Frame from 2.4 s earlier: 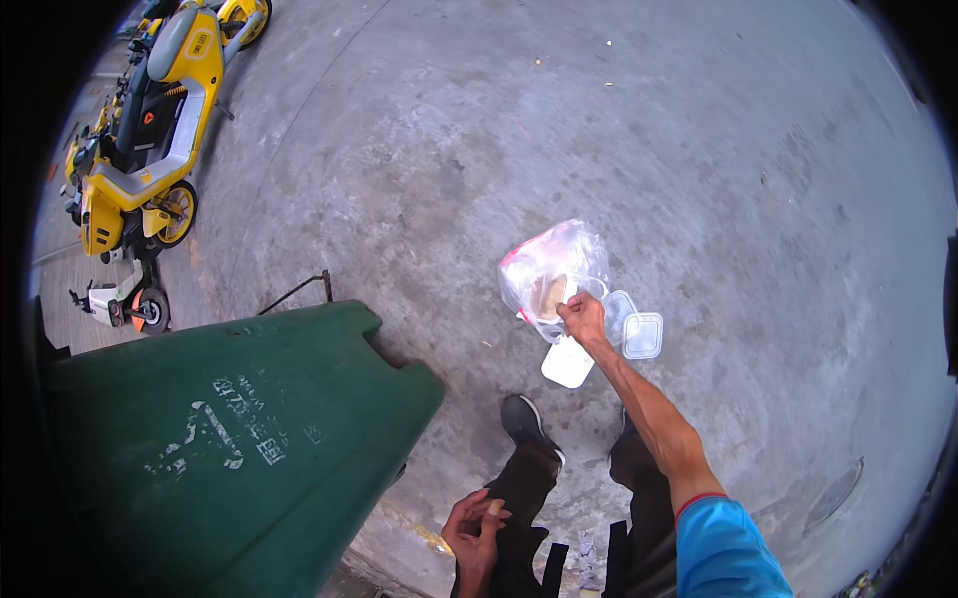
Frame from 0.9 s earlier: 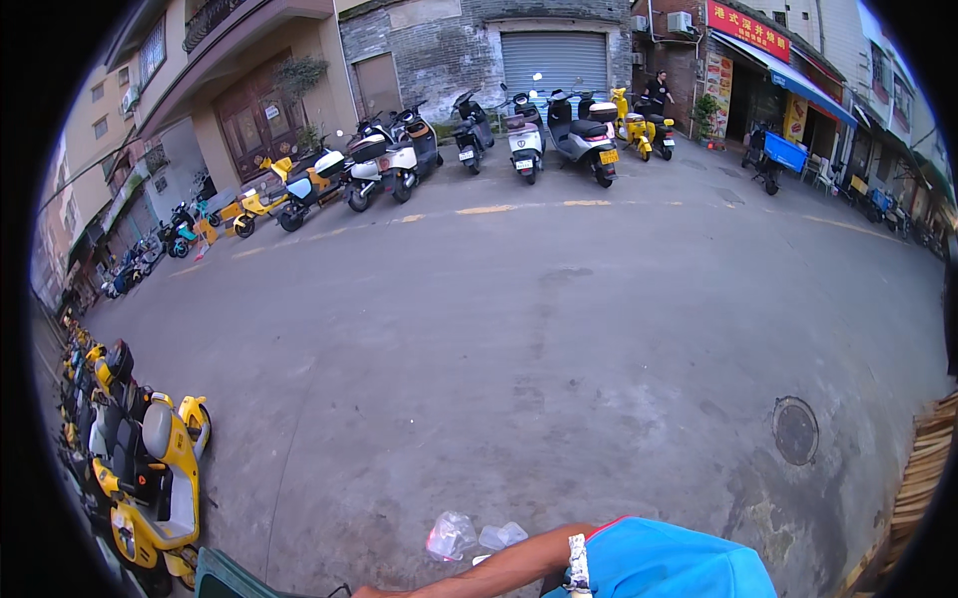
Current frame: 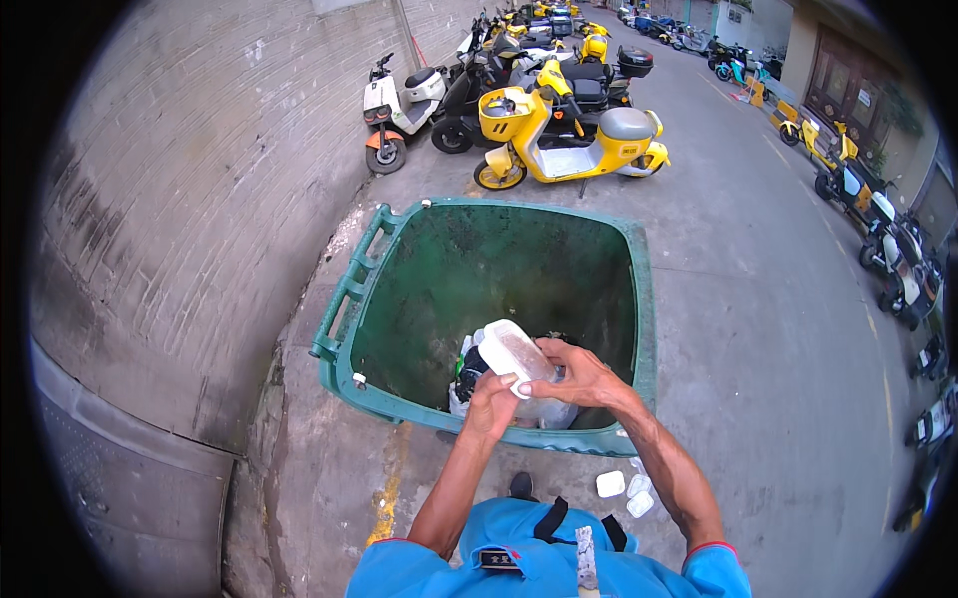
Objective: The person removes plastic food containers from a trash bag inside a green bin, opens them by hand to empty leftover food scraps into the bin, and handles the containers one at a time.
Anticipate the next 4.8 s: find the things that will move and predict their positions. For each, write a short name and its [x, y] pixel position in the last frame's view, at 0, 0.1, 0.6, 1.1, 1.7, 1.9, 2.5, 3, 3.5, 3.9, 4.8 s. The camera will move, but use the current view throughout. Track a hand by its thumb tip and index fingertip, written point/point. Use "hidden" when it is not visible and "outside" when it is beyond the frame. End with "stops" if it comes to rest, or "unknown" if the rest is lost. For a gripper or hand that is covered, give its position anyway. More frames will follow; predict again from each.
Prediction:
small clear plastic lid: [521, 353] [520, 353] [510, 352] [517, 352] [514, 348] [512, 347] [517, 349] [521, 346] [516, 336] stops
left hand: [507, 380]/[519, 350] [507, 378]/[520, 352] [493, 363]/[514, 343] [497, 362]/[517, 345] [493, 354]/[517, 342] [493, 351]/[517, 340] [500, 353]/[518, 340] [510, 351]/[523, 343] [510, 346]/[522, 337] [513, 346]/[519, 335] [518, 347]/[509, 330]
right hand: [527, 394]/[535, 352] [523, 385]/[531, 349] [509, 378]/[527, 339] [518, 369]/[526, 359] [525, 364]/[521, 353] [518, 360]/[519, 356] [524, 356]/[522, 348] [524, 360]/[524, 353] [516, 354]/[525, 348] stops

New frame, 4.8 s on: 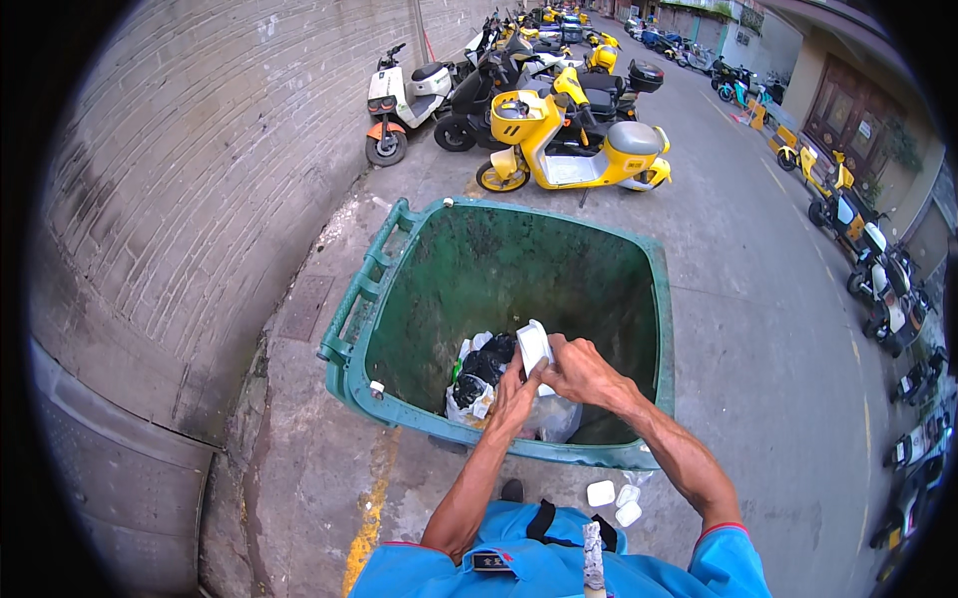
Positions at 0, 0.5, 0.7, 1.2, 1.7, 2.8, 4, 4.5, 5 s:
white plastic food container: [533, 354] [533, 357] [543, 347] [529, 359] [521, 359] [491, 396] [649, 518] [607, 511] [602, 501]
small clear plastic lid: [545, 348] [546, 348] [558, 333] [572, 354] [606, 357] [599, 414] [696, 543] [652, 564] [626, 537]
left hand: [543, 362]/[530, 343] [541, 361]/[534, 345] [548, 355]/[548, 344] [538, 379]/[505, 338] [526, 388]/[501, 337] [498, 395]/[474, 373] [654, 493]/[659, 503] [607, 495]/[616, 505] [605, 486]/[607, 496]
right hand: [548, 369]/[556, 354] [552, 360]/[562, 351] [560, 353]/[569, 346] [589, 364]/[596, 358] [620, 379]/[627, 371] [618, 411]/[616, 408] [703, 556]/[697, 554] [652, 566]/[647, 566] [624, 544]/[622, 544]

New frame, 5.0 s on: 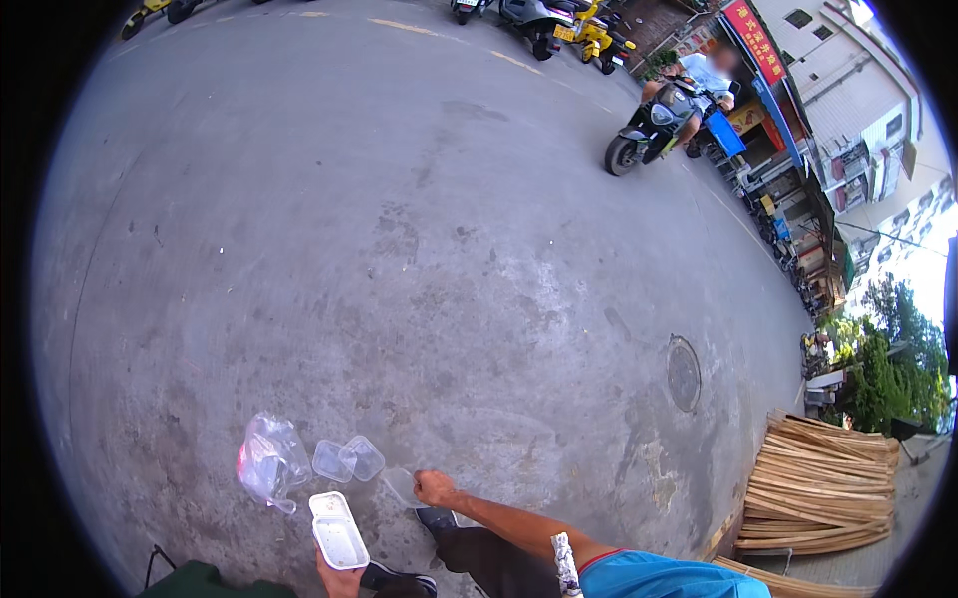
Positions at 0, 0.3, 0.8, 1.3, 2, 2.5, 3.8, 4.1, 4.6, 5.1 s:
white plastic food container: [341, 540] [344, 552] [353, 552] [339, 534] [331, 517] stops
small clear plastic lid: [404, 487] [380, 481] [357, 482] stops
clear plastic bag with red print: [272, 459] [272, 459] [272, 459] [272, 459] [272, 459] [265, 461] [284, 471] [276, 496] outside hidden
clear rectangular food container: hidden hidden hidden hidden hidden hidden [303, 458] [310, 487] outside hidden
clear rectangular lid: hidden hidden hidden hidden hidden hidden [301, 456] [308, 484] outside hidden
left hand: [315, 545]/[332, 533] [319, 554]/[334, 539] [326, 551]/[343, 538] [315, 541]/[336, 537] [339, 554]/[335, 552] [297, 522]/[299, 522] [282, 551]/[277, 546] [248, 567]/[241, 560] unknown
right hand: [416, 486]/[416, 484] [399, 481]/[399, 476] [371, 526]/[370, 525] [350, 513]/[350, 513] [344, 498]/[352, 496] [276, 479]/[282, 480] [314, 460]/[323, 470] [337, 467]/[349, 480] [541, 590]/[561, 583] outside

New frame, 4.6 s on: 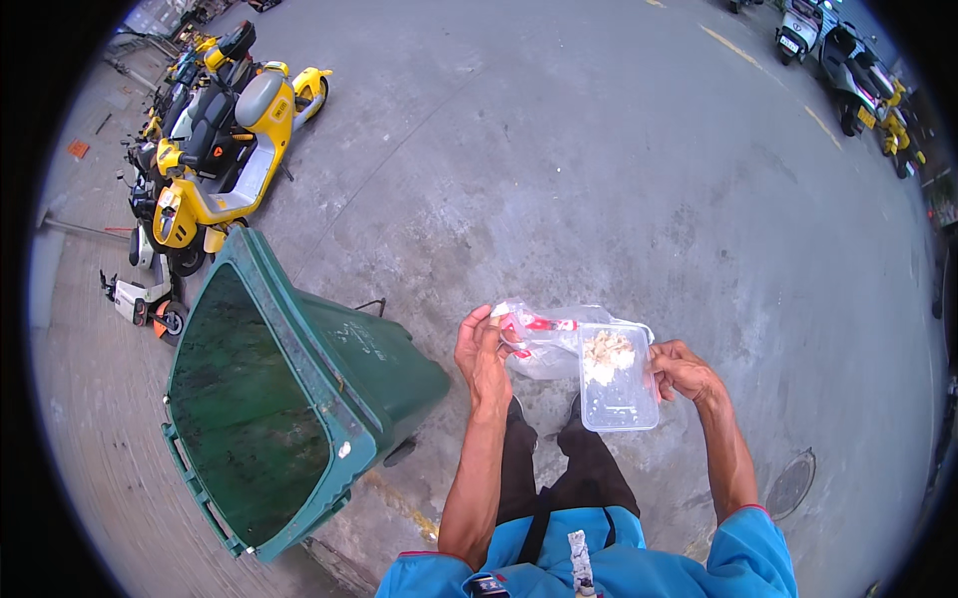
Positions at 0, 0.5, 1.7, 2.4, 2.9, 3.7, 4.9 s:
clear plastic bag with red print: [551, 341] [480, 396] [208, 491] [256, 475] [270, 473] stops
clear rectangular food container: [617, 377] [647, 390] [294, 373] [298, 363] [314, 354] [295, 382] [221, 452]
clear rectangular lid: [617, 375] [647, 388] [293, 371] [297, 362] [314, 353] [294, 381] [219, 450]
left hand: [495, 319]/[487, 308] [358, 394]/[346, 371] [190, 518]/[184, 511] [210, 464]/[208, 456] [221, 457]/[219, 444] [214, 462]/[207, 455] [211, 474]/[217, 438]
right hand: [650, 363]/[654, 370] [693, 383]/[692, 389] [317, 356]/[332, 356] [309, 354]/[322, 359] [338, 351]/[350, 357] [314, 371]/[328, 375] [226, 427]/[234, 409]

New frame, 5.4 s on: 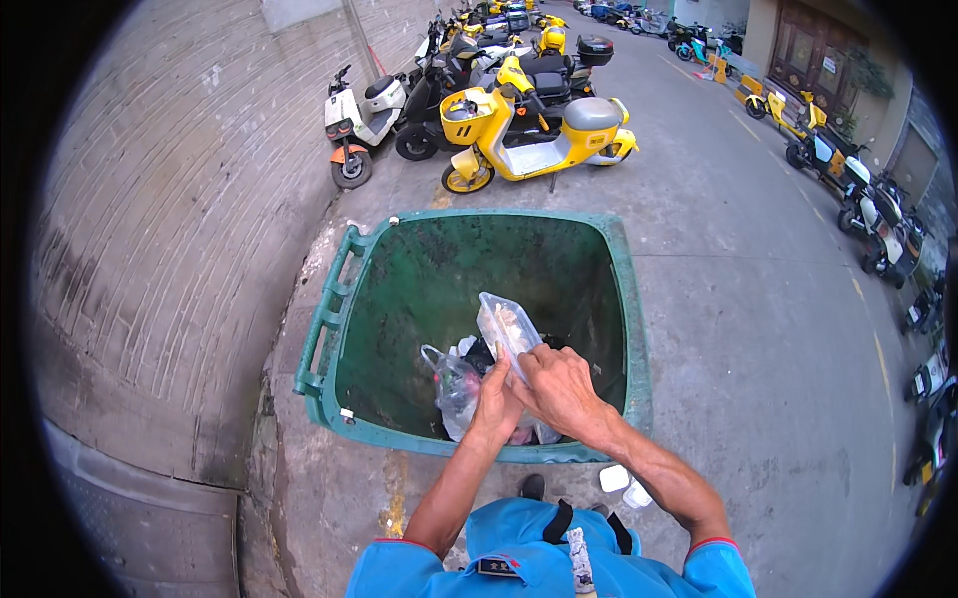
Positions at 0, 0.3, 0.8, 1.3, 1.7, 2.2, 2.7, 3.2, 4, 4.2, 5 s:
left hand: [499, 351]/[522, 341] [501, 355]/[522, 344] [502, 353]/[525, 345] [547, 349]/[563, 341] [586, 348]/[600, 342] [499, 356]/[522, 348] [500, 365]/[519, 358] [498, 361]/[514, 354] [475, 358]/[506, 337] [473, 358]/[505, 337] [477, 349]/[508, 331]
right hand: [515, 380]/[528, 367] [516, 374]/[530, 369] [511, 367]/[531, 365] [504, 358]/[513, 355] [511, 366]/[521, 364] [509, 367]/[528, 368] [523, 380]/[536, 381] [520, 379]/[529, 378] [542, 351]/[554, 357] [534, 362]/[545, 373] [534, 359]/[552, 369]

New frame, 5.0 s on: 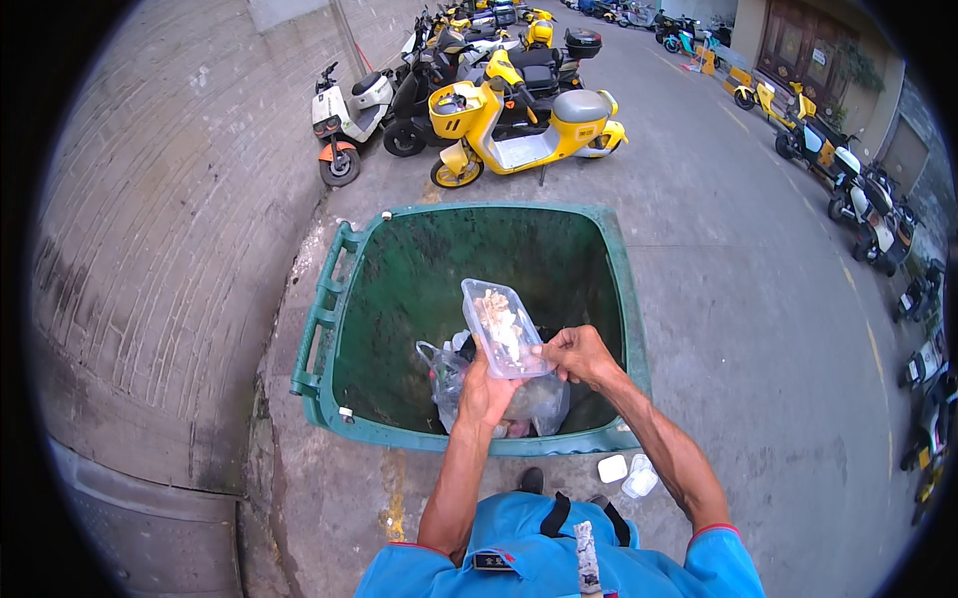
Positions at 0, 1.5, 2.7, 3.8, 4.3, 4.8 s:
clear rectangular food container: [504, 330] [505, 329] [504, 322] [503, 313] [483, 323] [488, 348]
clear rectangular lid: [507, 327] [512, 326] [513, 315] [519, 308] [538, 280] [570, 287]
left hand: [477, 342]/[507, 324] [473, 330]/[505, 323] [469, 316]/[505, 317] [480, 315]/[505, 311] [469, 322]/[485, 323] [492, 372]/[470, 335]
right hand: [535, 351]/[553, 360] [544, 337]/[553, 354] [548, 322]/[554, 338] [537, 333]/[530, 340] [573, 295]/[566, 304] [598, 305]/[592, 313]

